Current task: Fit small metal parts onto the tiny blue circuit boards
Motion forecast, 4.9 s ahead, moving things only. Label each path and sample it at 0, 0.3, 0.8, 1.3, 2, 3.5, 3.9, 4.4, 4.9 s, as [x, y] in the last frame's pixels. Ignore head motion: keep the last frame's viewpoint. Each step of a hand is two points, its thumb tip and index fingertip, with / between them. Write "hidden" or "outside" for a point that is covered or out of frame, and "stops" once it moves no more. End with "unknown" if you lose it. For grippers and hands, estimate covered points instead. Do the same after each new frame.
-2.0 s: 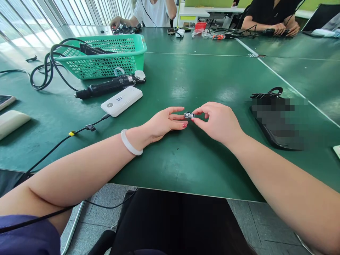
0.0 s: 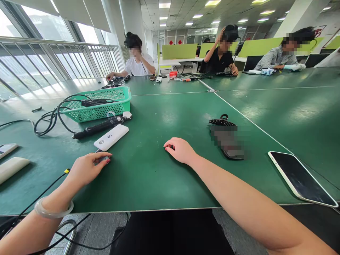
left hand: [110, 158]/[111, 155] [114, 151]/[115, 149] [163, 138]/[166, 136] [159, 142]/[158, 140] [160, 145]/[162, 137] [164, 150]/[167, 140] [164, 150]/[166, 139] stops

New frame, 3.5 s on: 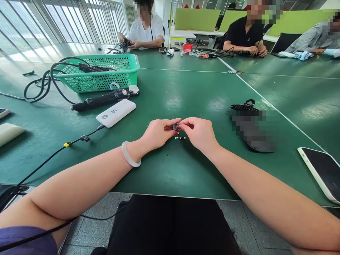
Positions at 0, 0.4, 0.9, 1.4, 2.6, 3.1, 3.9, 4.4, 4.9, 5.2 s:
small silver metal part: [176, 137] [176, 137] [176, 137] [176, 137] [176, 137] [176, 137] [179, 128] hidden hidden hidden
left hand: [178, 133]/[181, 121] [177, 132]/[180, 119] [179, 132]/[180, 118] [179, 129]/[180, 119] [175, 125]/[173, 122] [174, 125]/[174, 120] [177, 131]/[174, 125] [178, 131]/[174, 126] [178, 133]/[175, 128] [180, 133]/[176, 129]
right hand: [181, 125]/[178, 128] [181, 124]/[177, 128] [181, 125]/[178, 128] [181, 124]/[179, 128] [187, 131]/[184, 134] [184, 131]/[181, 133] [183, 125]/[181, 130] [180, 124]/[176, 126] stops

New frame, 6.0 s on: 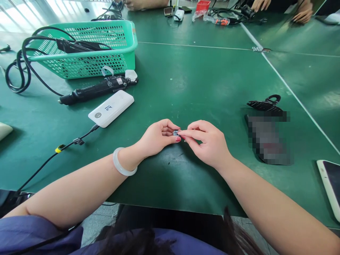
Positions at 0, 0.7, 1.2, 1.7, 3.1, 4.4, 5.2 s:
tiny blue circuit board: [176, 133] [174, 129] [175, 130] [177, 132] [177, 132] [178, 133] [181, 138]
left hand: [183, 139]/[178, 132] [176, 131]/[176, 125] [178, 134]/[176, 126] [181, 138]/[176, 131] [183, 139]/[175, 132] [182, 139]/[176, 132] [185, 147]/[177, 138]
right hand: [185, 135]/[178, 134] [184, 134]/[183, 137] [184, 134]/[184, 138] [189, 130]/[186, 133] [188, 131]/[183, 134] [193, 147]/[189, 149] [191, 138]/[189, 142]

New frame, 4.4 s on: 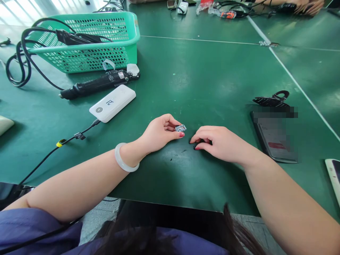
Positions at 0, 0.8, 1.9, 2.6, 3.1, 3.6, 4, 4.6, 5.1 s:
tiny blue circuit board: [181, 128] [184, 134] stops
left hand: [185, 135]/[179, 128] [188, 143]/[180, 133] [190, 142]/[180, 134] [189, 143]/[182, 134] [188, 140]/[181, 132] stops
right hand: [197, 143]/[192, 145] [194, 133]/[193, 138] [194, 135]/[193, 141] [194, 133]/[190, 136] [196, 139]/[194, 141] [201, 131]/[195, 134] [198, 133]/[189, 137] [194, 136]/[192, 137] [193, 134]/[191, 137]

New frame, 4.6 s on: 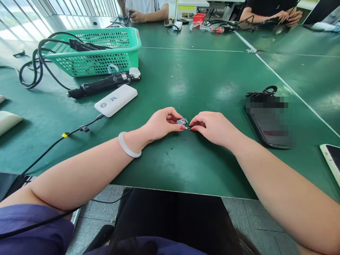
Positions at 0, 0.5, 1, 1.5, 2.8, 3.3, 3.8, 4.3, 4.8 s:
tiny blue circuit board: [182, 121] [183, 122] [183, 123] [181, 124] [182, 118] [178, 115] [116, 119] [102, 129] [103, 128]
small rectangular metal frame: [189, 128] [188, 125] [188, 120] hidden hidden hidden hidden hidden hidden
left hand: [186, 129]/[180, 121] [186, 129]/[179, 120] [185, 130]/[180, 122] [186, 131]/[181, 122] [183, 126]/[183, 116] [182, 116]/[185, 114] [123, 123]/[126, 118] [106, 130]/[104, 126] [109, 130]/[107, 127]
right hand: [192, 127]/[191, 128] [191, 125]/[190, 129] [198, 116]/[192, 121] [191, 120]/[186, 124] [186, 121]/[186, 119] [180, 121]/[183, 120] [190, 118]/[186, 111] [189, 119]/[184, 111] [189, 121]/[183, 113]

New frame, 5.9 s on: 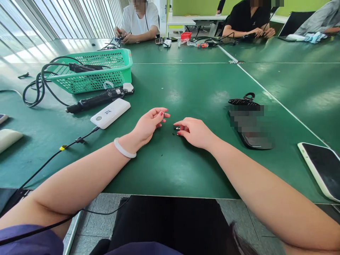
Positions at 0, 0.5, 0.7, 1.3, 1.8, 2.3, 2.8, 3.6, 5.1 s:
tiny blue circuit board: hidden [164, 123] [169, 123] [171, 123] [171, 122] [171, 123] [171, 123] stops
left hand: [163, 112]/[167, 112] [165, 117]/[167, 118] [168, 120]/[170, 118] [171, 126]/[175, 116] [174, 128]/[177, 117] [174, 130]/[177, 118] [175, 129]/[178, 121] [170, 126]/[171, 122] [170, 124]/[172, 118]
right hand: [179, 131]/[173, 127] [176, 125]/[174, 126] [174, 121]/[174, 121] [175, 120]/[175, 121] [175, 122]/[178, 127] [176, 123]/[178, 127] [174, 123]/[177, 128] [181, 129]/[181, 131] [180, 130]/[179, 130]

